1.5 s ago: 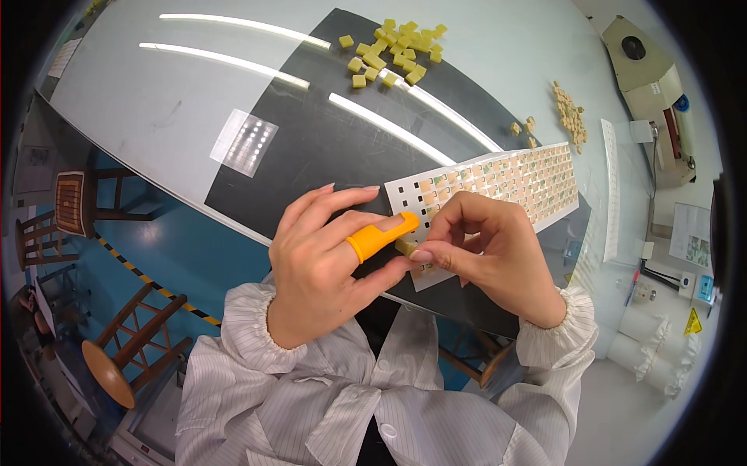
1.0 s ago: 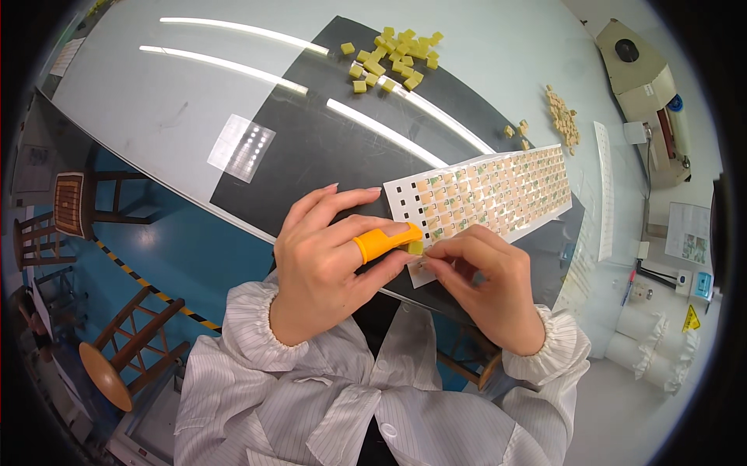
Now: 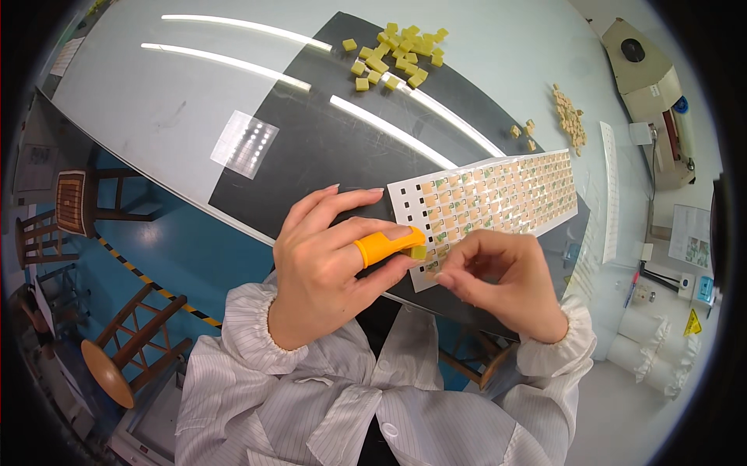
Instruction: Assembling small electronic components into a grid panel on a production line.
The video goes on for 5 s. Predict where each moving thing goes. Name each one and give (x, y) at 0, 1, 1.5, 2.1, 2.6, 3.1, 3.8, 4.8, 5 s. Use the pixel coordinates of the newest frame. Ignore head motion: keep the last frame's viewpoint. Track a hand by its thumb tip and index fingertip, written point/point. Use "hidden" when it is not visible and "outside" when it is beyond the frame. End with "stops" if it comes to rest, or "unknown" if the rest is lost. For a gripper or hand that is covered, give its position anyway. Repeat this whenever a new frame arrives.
right hand: (437, 280)/(447, 273) (429, 253)/(432, 257) (426, 254)/(434, 256) (444, 241)/(453, 247) (450, 252)/(453, 239) (437, 269)/(445, 257) (441, 268)/(451, 259) (425, 250)/(430, 257) (423, 249)/(428, 256)

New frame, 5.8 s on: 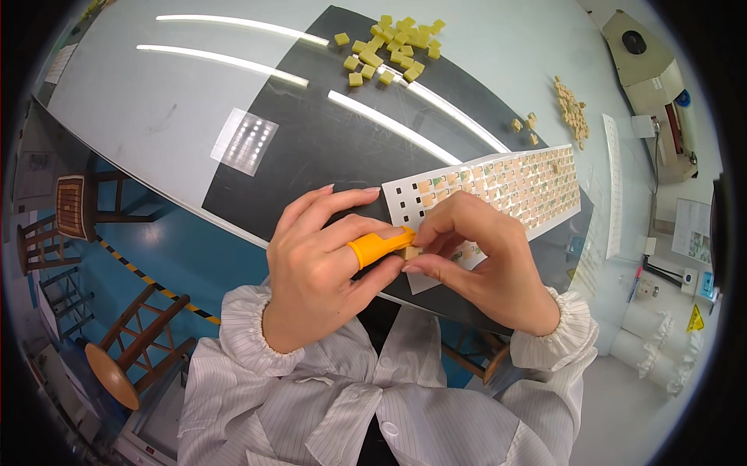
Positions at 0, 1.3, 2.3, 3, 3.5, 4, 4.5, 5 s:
yellow foam block: (410, 252) hidden (413, 254) hidden hidden (407, 250) (425, 267) (426, 268)
right hand: (414, 262)/(424, 244) (436, 277)/(445, 263) (422, 252)/(430, 253) (421, 250)/(429, 251) (409, 252)/(430, 252) (555, 170)/(557, 164) (450, 277)/(454, 263) (448, 277)/(455, 264)

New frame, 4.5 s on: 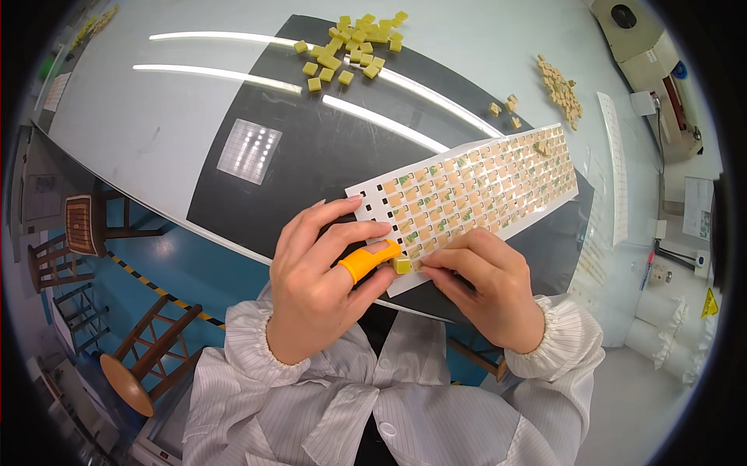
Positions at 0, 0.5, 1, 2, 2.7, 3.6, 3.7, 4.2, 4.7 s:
right hand: (433, 275)/(433, 260) (430, 275)/(435, 261) (429, 275)/(433, 261) (416, 263)/(425, 269) unknown

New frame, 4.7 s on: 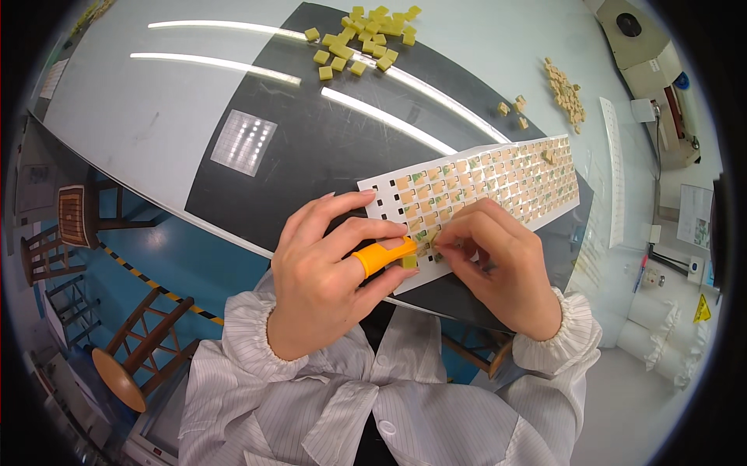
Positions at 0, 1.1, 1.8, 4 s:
right hand: (448, 253)/(445, 238) (436, 254)/(438, 233) (454, 265)/(458, 251) unknown

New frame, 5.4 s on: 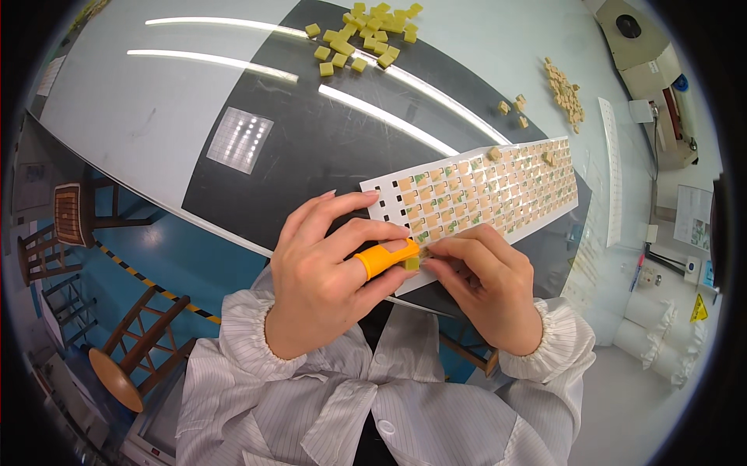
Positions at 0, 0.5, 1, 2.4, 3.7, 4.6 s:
right hand: (433, 266)/(438, 251) (434, 260)/(447, 256) (423, 265)/(430, 267) (422, 272)/(434, 261) (432, 247)/(439, 237) (423, 263)/(428, 263)

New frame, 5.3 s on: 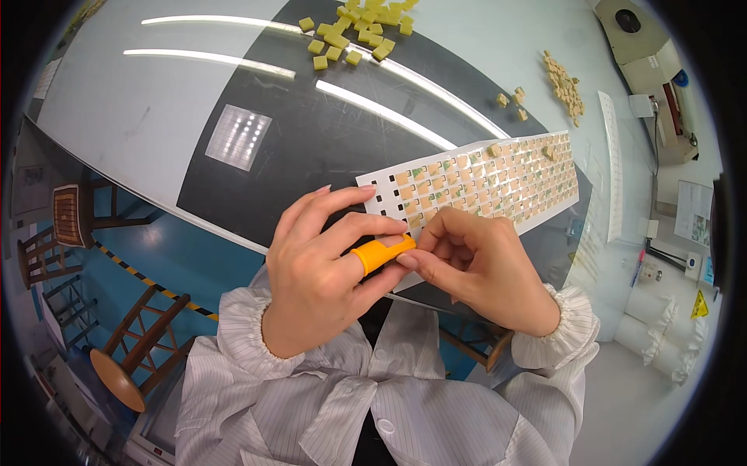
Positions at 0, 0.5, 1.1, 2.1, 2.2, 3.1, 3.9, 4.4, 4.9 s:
small foam piece with tan sticker: hidden (491, 181) (482, 165) stops
right hand: (414, 263)/(431, 260) (479, 199)/(489, 186) (449, 251)/(455, 241) (433, 258)/(445, 258) (425, 257)/(434, 260) (417, 257)/(425, 259) (424, 260)/(426, 247) (460, 220)/(466, 213) (447, 239)/(450, 225)

